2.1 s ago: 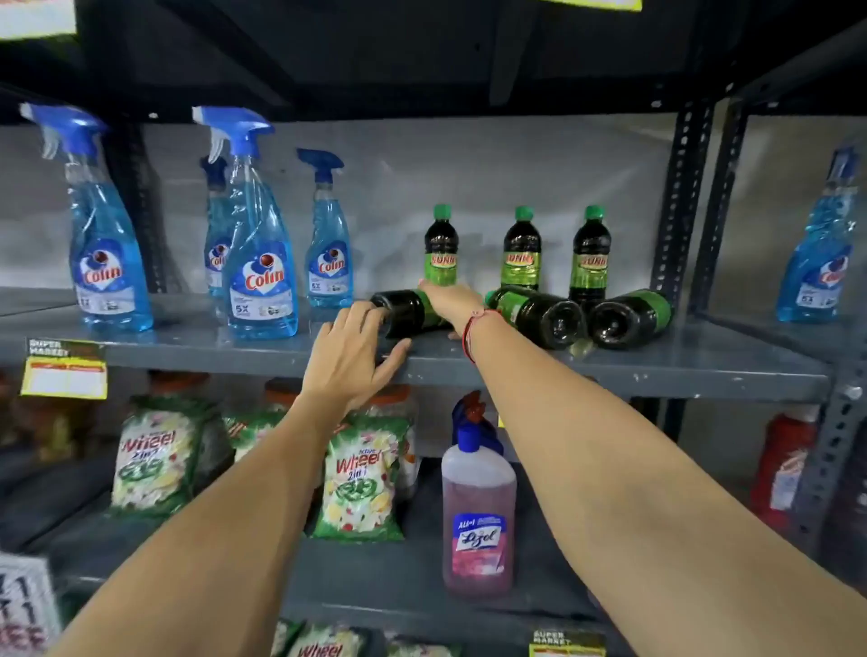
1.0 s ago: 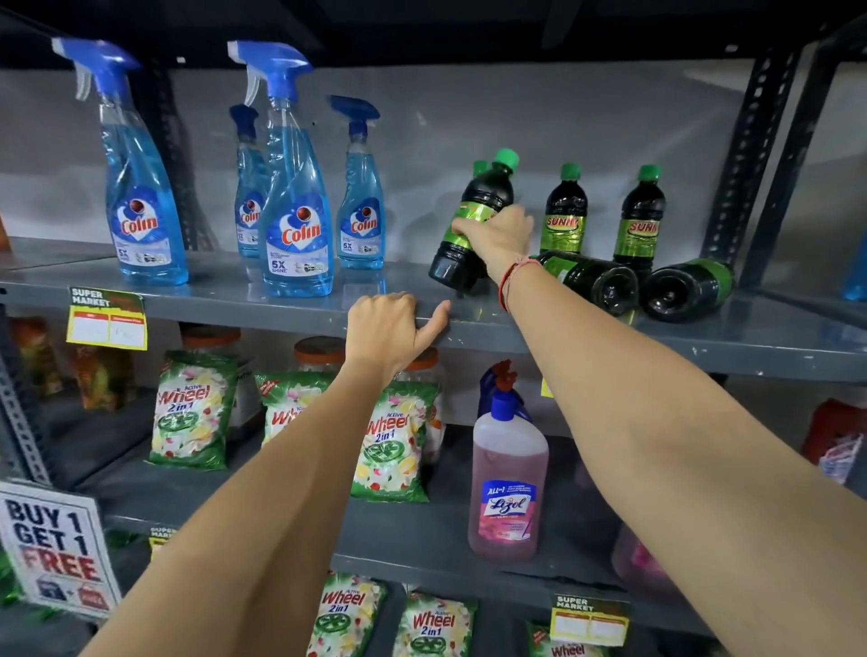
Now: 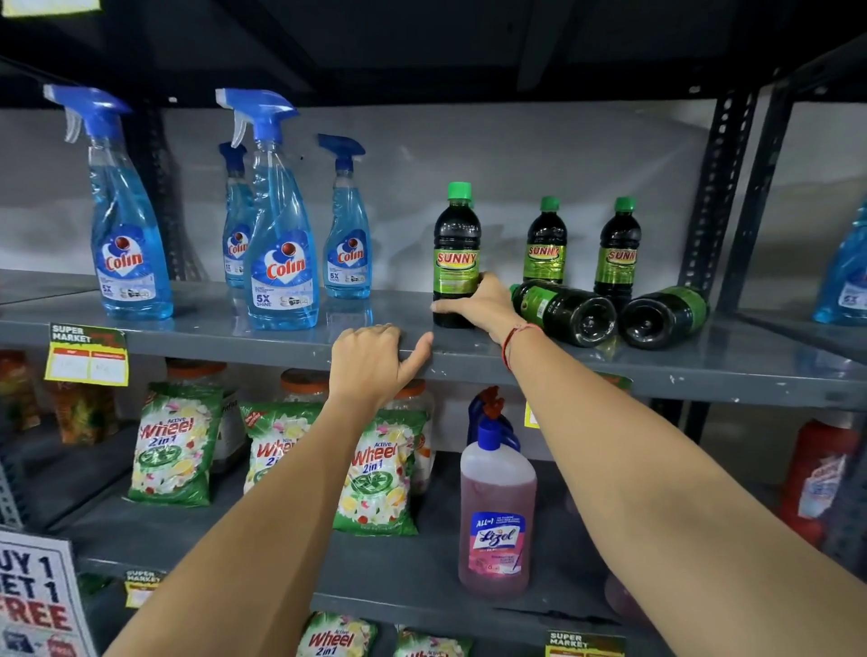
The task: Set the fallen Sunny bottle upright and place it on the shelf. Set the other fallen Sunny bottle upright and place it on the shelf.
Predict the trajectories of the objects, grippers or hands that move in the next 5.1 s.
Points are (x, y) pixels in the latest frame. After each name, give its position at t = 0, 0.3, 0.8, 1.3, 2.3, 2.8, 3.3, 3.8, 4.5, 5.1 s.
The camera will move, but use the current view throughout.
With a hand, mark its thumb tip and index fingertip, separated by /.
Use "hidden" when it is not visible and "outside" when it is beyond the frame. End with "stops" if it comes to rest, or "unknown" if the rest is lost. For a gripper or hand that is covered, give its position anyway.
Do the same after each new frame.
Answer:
dark Sunny bottle with green cap: (565, 313) (565, 313) (565, 313) (565, 313) (562, 312) (564, 253) (560, 260) stops
left hand: (427, 334)/(392, 353) (448, 343)/(412, 338) (455, 351)/(417, 340) (455, 353)/(413, 345) (556, 340)/(520, 358) (559, 341)/(521, 362) (558, 339)/(527, 356) (558, 342)/(526, 357) (559, 341)/(528, 353) (588, 368)/(527, 356)
right hand: (429, 305)/(460, 286) (428, 300)/(464, 285) (428, 307)/(457, 289) (427, 314)/(456, 291) (521, 313)/(557, 295) (524, 268)/(560, 256) (523, 298)/(575, 280) (516, 302)/(572, 283) (533, 304)/(564, 291) (533, 305)/(565, 294)

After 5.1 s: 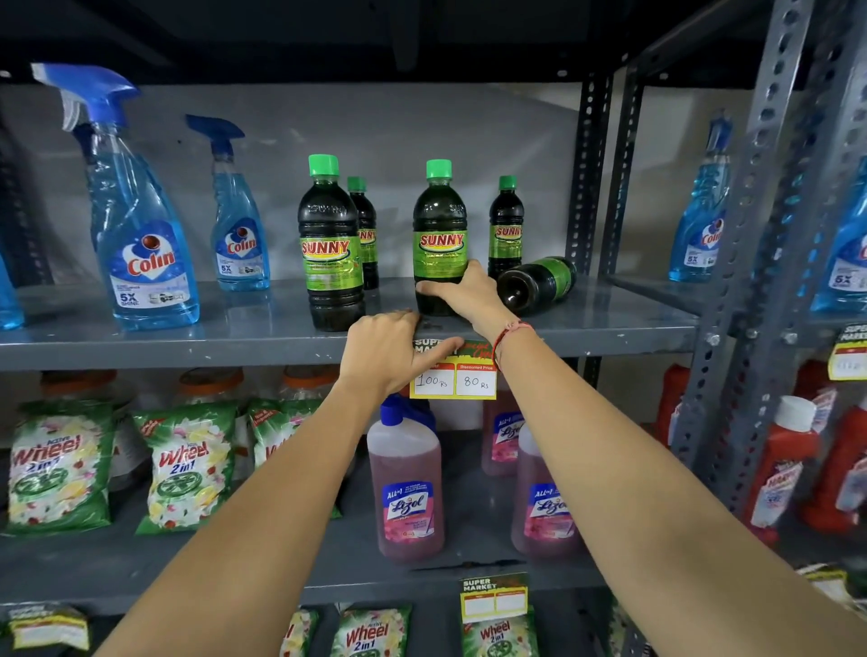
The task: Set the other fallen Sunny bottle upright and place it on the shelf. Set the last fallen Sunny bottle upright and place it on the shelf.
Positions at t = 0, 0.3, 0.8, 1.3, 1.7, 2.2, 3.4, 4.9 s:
dark Sunny bottle with green cap: (536, 284) (536, 284) (536, 284) (536, 284) (536, 284) (535, 286) (551, 238) (557, 243)
left hand: (459, 338)/(414, 332) (460, 338)/(408, 340) (459, 339)/(407, 340) (461, 335)/(407, 340) (521, 333)/(498, 333) (533, 328)/(500, 333) (536, 326)/(505, 333) (548, 321)/(519, 318)
right hand: (416, 283)/(450, 270) (422, 290)/(455, 276) (423, 293)/(453, 277) (429, 287)/(463, 268) (525, 233)/(574, 258) (520, 258)/(536, 274) (521, 281)/(540, 263) (557, 301)/(571, 279)

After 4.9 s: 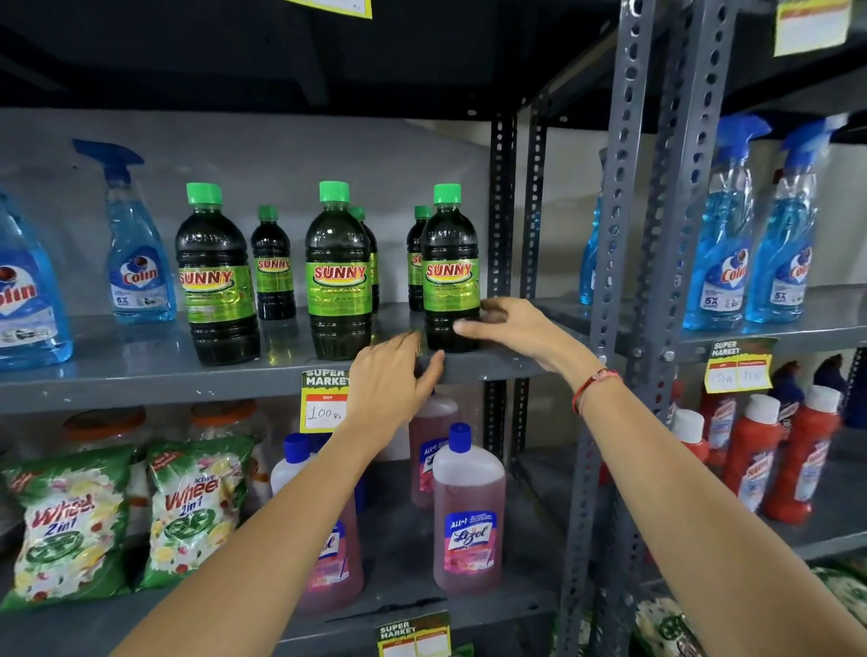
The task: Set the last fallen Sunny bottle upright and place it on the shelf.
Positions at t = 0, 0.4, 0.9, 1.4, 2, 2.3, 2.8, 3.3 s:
left hand: (441, 347)/(418, 345) (459, 343)/(437, 314) (461, 347)/(444, 313) (366, 310)/(364, 293) (339, 353)/(324, 299) (341, 351)/(327, 297) (174, 319)/(166, 294) (214, 357)/(222, 318)
right hand: (448, 327)/(472, 305) (465, 324)/(471, 296) (469, 329)/(469, 298) (465, 293)/(478, 269) (325, 329)/(353, 285) (334, 330)/(358, 285) (293, 291)/(305, 266) (201, 319)/(248, 284)

